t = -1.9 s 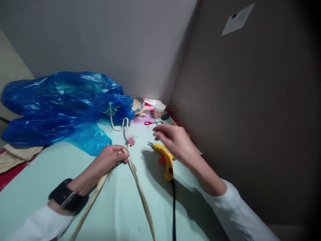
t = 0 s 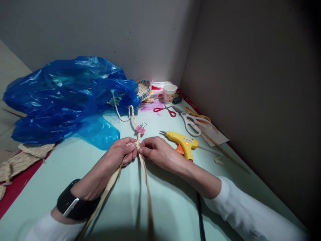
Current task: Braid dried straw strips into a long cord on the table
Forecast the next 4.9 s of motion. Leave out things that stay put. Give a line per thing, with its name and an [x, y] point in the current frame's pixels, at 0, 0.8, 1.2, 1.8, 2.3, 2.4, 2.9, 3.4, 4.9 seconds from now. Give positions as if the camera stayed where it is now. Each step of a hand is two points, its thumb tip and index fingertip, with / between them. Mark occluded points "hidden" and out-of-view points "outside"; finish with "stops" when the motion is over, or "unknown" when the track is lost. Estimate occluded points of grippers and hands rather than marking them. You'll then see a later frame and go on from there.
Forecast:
right hand: [141, 151]/[144, 158] [142, 151]/[142, 149] [148, 143]/[146, 146] [144, 147]/[143, 150] [140, 144]/[141, 151] [141, 144]/[142, 151] [140, 147]/[142, 148] [146, 148]/[147, 151] [145, 143]/[136, 146]

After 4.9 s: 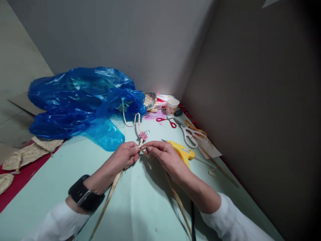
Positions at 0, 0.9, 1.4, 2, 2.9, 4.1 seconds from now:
left hand: [143, 148]/[137, 155] [142, 147]/[137, 156] [142, 147]/[137, 155] [140, 146]/[138, 152] [142, 147]/[139, 150] [138, 154]/[140, 157]
right hand: [150, 149]/[140, 150] [146, 153]/[146, 153] [146, 154]/[145, 150] [144, 154]/[142, 156] [145, 151]/[142, 152] [147, 150]/[143, 154]

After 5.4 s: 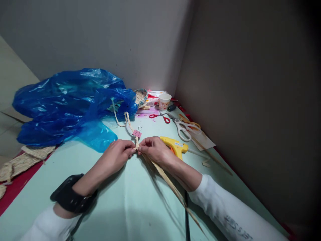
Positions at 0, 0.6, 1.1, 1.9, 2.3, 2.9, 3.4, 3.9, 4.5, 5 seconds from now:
left hand: [137, 150]/[135, 156] [138, 147]/[136, 153] [137, 152]/[135, 156] [138, 150]/[137, 153] [139, 150]/[136, 152] [138, 152]/[136, 152] [133, 149]/[136, 153] [140, 155]/[143, 168] [140, 147]/[140, 149] [142, 150]/[140, 156]
right hand: [140, 149]/[138, 152] [144, 148]/[142, 153] [142, 154]/[140, 155] [139, 158]/[136, 158] [138, 149]/[139, 157] [137, 148]/[139, 157] [142, 149]/[139, 155] [141, 150]/[146, 158] [142, 151]/[134, 155] [146, 152]/[146, 159]

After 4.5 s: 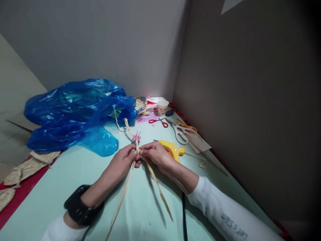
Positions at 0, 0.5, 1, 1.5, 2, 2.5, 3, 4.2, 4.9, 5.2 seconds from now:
left hand: [139, 151]/[139, 152] [141, 154]/[139, 159] [139, 155]/[133, 161] [138, 157]/[139, 157] [140, 157]/[137, 156] [135, 155]/[136, 158] [135, 159]/[139, 168] unknown
right hand: [141, 154]/[133, 158] [145, 155]/[145, 162] [138, 170]/[134, 168] [140, 150]/[138, 157] [141, 158]/[139, 164] [139, 154]/[138, 162] [139, 155]/[139, 163] [145, 158]/[145, 162] [135, 175]/[134, 173] [136, 155]/[139, 163]

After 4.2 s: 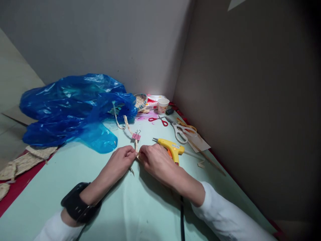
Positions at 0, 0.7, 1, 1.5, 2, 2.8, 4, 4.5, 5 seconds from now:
single dried straw strip: [204, 156] [204, 156] [204, 156] [204, 156] [204, 156] [204, 156] [204, 156] [204, 156] [199, 138]
right hand: [144, 155]/[144, 160] [134, 173]/[133, 170] [136, 153]/[139, 161] [139, 155]/[144, 163] [138, 155]/[142, 163] [140, 154]/[136, 160] [167, 135]/[164, 136] [189, 136]/[188, 138] [194, 143]/[193, 144]

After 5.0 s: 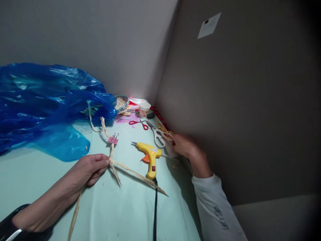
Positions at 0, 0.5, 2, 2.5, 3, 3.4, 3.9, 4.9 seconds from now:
single dried straw strip: [173, 142] [127, 181] [132, 195] [137, 197] [121, 202] [118, 205] [105, 166] [72, 217]
left hand: [114, 158]/[108, 166] [112, 161]/[104, 167] [114, 161]/[110, 167] [115, 162]/[109, 167] [112, 161]/[104, 170] [112, 159]/[108, 170] [114, 162]/[110, 167] [112, 165]/[110, 168]
right hand: [171, 146]/[170, 147] [136, 172]/[126, 167] [129, 183]/[134, 192] [128, 183]/[132, 190] [125, 161]/[131, 168] [123, 163]/[124, 169] [112, 187]/[106, 179] [113, 168]/[117, 177]

